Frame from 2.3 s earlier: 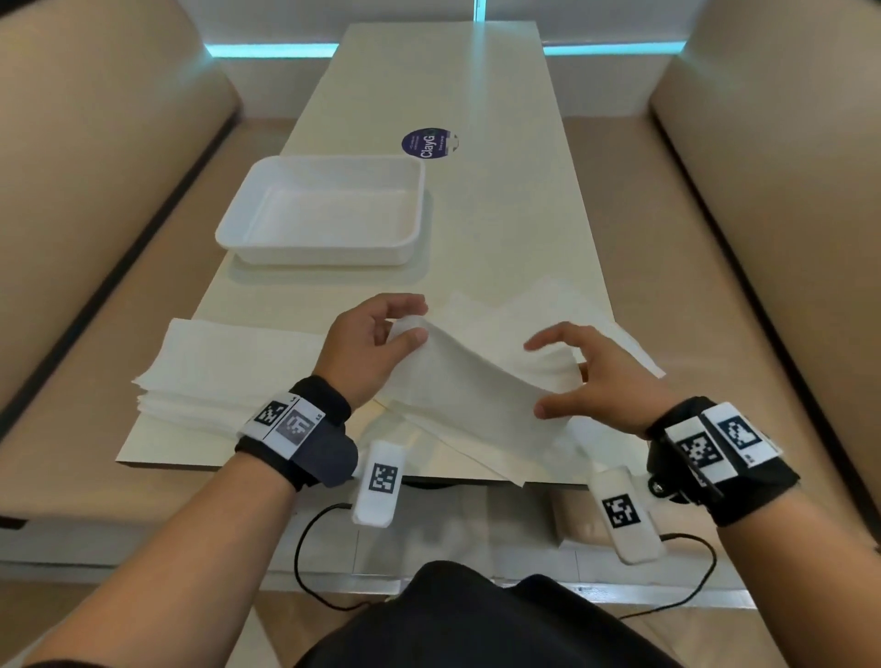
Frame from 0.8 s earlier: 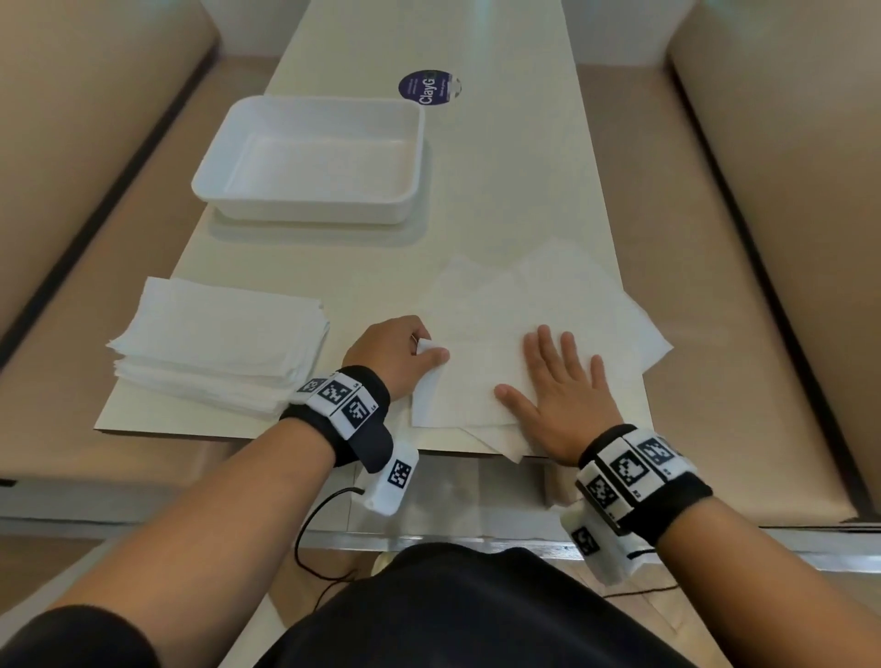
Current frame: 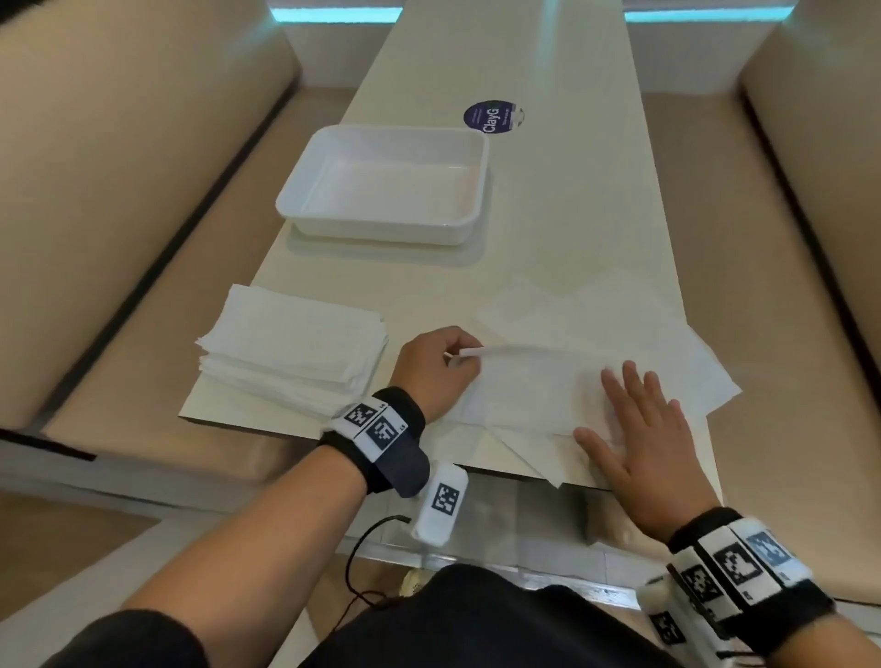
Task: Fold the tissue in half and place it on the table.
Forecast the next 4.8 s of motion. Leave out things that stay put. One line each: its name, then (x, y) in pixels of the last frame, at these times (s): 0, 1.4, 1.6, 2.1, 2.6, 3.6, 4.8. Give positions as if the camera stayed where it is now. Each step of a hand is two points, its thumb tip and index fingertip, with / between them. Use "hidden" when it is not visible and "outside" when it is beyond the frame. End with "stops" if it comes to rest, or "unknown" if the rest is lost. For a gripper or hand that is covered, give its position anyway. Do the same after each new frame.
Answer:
white tissue: (537, 391) (288, 330) stops
white tissue: (626, 328) (626, 328) (626, 328) (601, 377) (591, 367) (539, 349) (576, 353)

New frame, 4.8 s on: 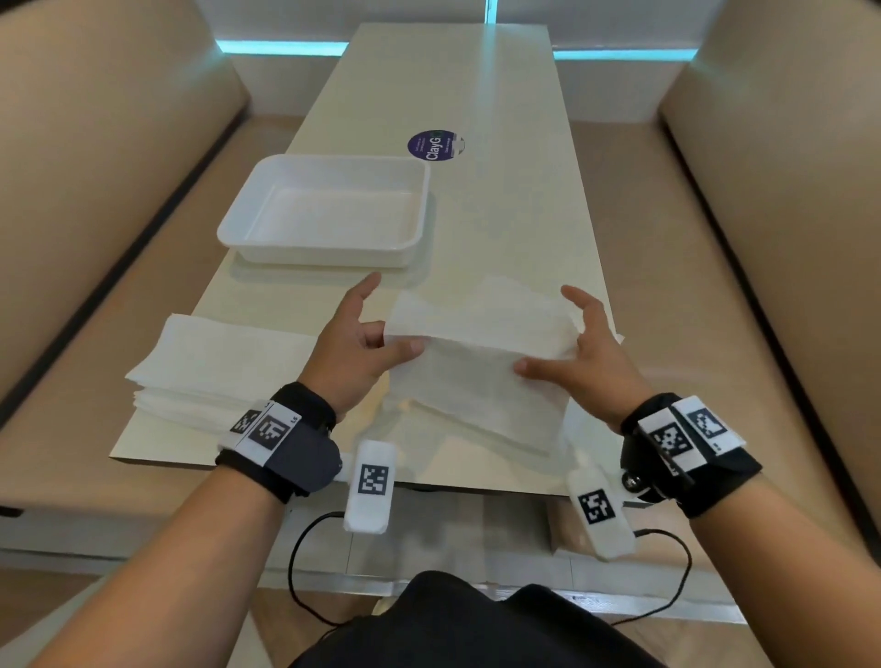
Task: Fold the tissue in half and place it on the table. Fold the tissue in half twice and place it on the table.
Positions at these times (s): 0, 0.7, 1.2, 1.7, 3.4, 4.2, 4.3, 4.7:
white tissue: (482, 366) (481, 384) (489, 426) (477, 424) hidden (217, 360) stops
white tissue: (503, 336) (503, 336) (503, 336) (503, 336) (503, 336) (503, 336) (503, 336) (543, 354)
left hand: (416, 340)/(377, 272) (403, 361)/(406, 362) (431, 368)/(431, 339) (457, 433)/(442, 374) unknown
right hand: (514, 359)/(560, 291) (565, 381)/(573, 359) (534, 382)/(537, 332) (507, 444)/(516, 382) unknown

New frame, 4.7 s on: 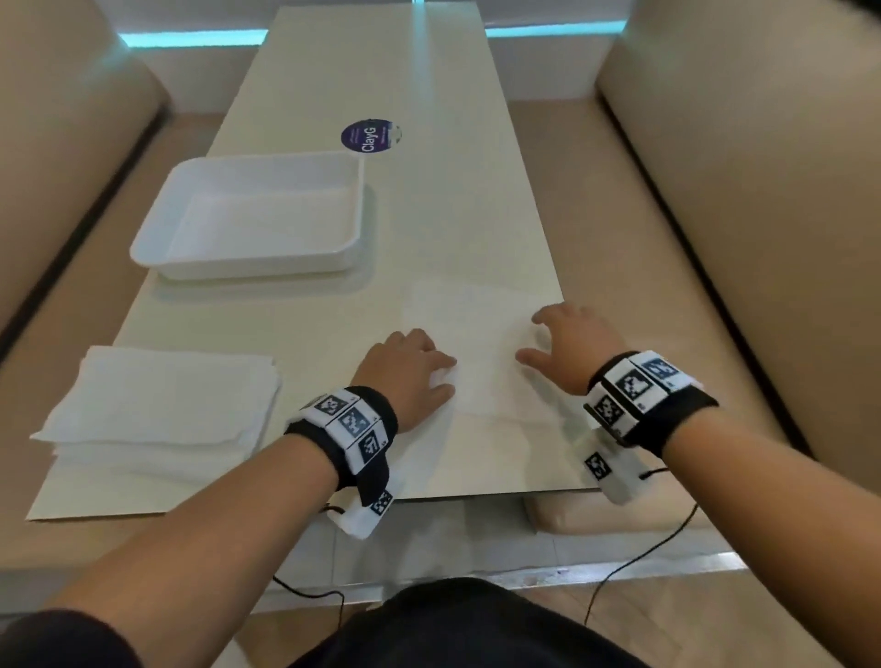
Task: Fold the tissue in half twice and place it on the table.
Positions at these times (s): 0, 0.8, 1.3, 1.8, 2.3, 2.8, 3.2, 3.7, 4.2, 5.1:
white tissue: (493, 351) (453, 390) (461, 351) (453, 305) (435, 351) (436, 368) (425, 377) (443, 430) (435, 422) (434, 430)
left hand: (454, 380)/(454, 353) (406, 385)/(360, 340) (401, 335)/(377, 328) (371, 297)/(374, 300) (386, 325)/(362, 278) (370, 351)/(374, 335) (349, 368)/(349, 366) (373, 383)/(371, 371) (440, 436)/(435, 380) (403, 447)/(370, 381)
right hand: (519, 348)/(534, 318) (504, 346)/(508, 331) (507, 302)/(496, 300) (523, 250)/(511, 265) (500, 355)/(499, 277) (509, 348)/(496, 328) (515, 348)/(514, 346) (506, 393)/(511, 373) (444, 437)/(438, 377) (463, 454)/(501, 386)

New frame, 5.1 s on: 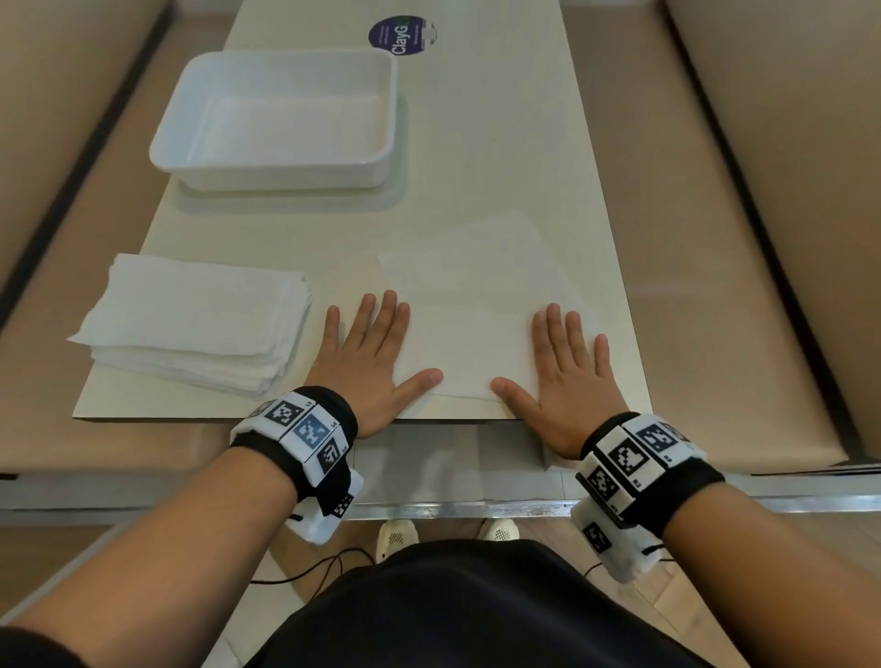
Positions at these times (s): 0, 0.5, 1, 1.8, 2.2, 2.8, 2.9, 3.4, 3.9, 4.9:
white tissue: (471, 351) (448, 348) (456, 343) hidden hidden (182, 303) stops
white tissue: (475, 259) (475, 259) (475, 259) (475, 259) (475, 259) (475, 259) (475, 259) (511, 311) (524, 274) (502, 243)
left hand: (437, 369)/(403, 302) (438, 370)/(403, 304) (426, 307)/(378, 257) unknown
right hand: (498, 378)/(540, 314) (459, 330)/(468, 296) (463, 313)/(464, 309) unknown

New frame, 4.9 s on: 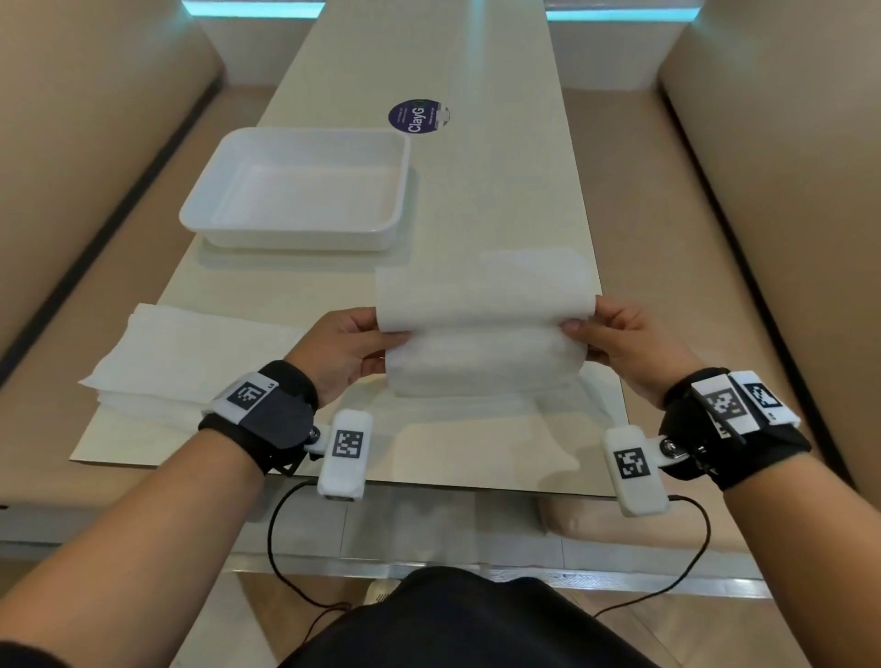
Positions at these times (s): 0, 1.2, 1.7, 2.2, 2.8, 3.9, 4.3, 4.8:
white tissue: (485, 325) (482, 390) (481, 411) (484, 401) (492, 403) (483, 385) (478, 398) (478, 388)
left hand: (404, 337)/(418, 321) (402, 347)/(406, 338) (409, 372)/(409, 354) (407, 363)/(403, 353) (436, 365)/(445, 328) (431, 445)/(401, 361) (439, 384)/(417, 346) (436, 348)/(426, 338)
right hand: (565, 327)/(547, 314) (542, 365)/(550, 335) (533, 389)/(545, 359) (537, 375)/(555, 354) (535, 372)/(558, 350) (489, 414)/(535, 354) (484, 425)/(527, 359) (484, 430)/(532, 363)

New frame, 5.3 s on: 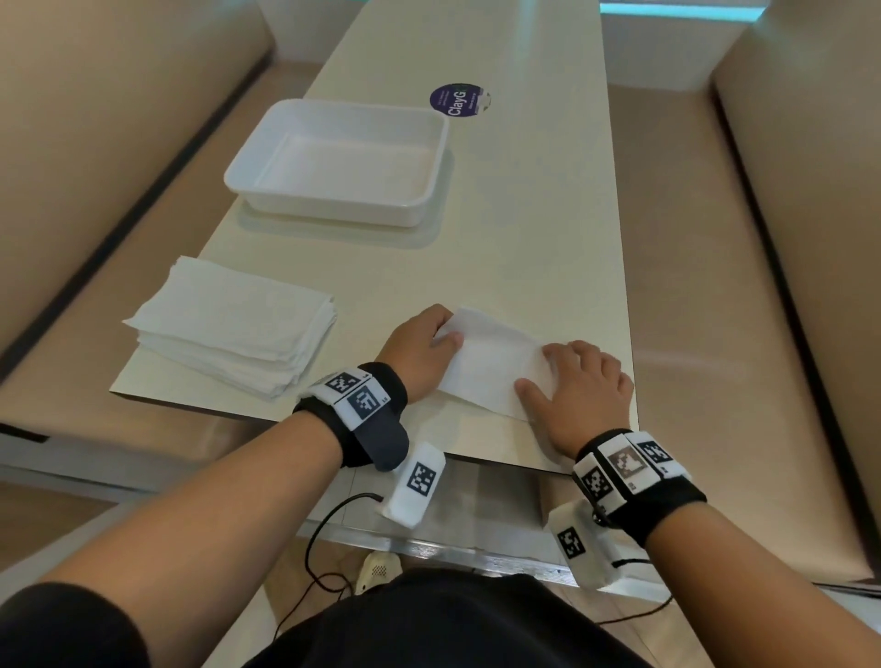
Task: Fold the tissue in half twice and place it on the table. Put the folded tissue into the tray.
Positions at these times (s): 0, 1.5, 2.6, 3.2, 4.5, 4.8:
white tissue: (496, 364) (221, 304) hidden hidden hidden hidden
stack of folded white tissues: (231, 325) (228, 337) (203, 206) (288, 119) (278, 124) (273, 124)
left hand: (456, 329)/(455, 331) (188, 296)/(174, 291) (139, 162)/(228, 195) (283, 99)/(275, 96) (262, 106)/(269, 114) (256, 98)/(268, 119)
right hand: (522, 373)/(545, 344) (234, 335)/(270, 302) (196, 205)/(224, 183) (298, 73)/(329, 71) (293, 77)/(305, 88) (288, 82)/(295, 94)

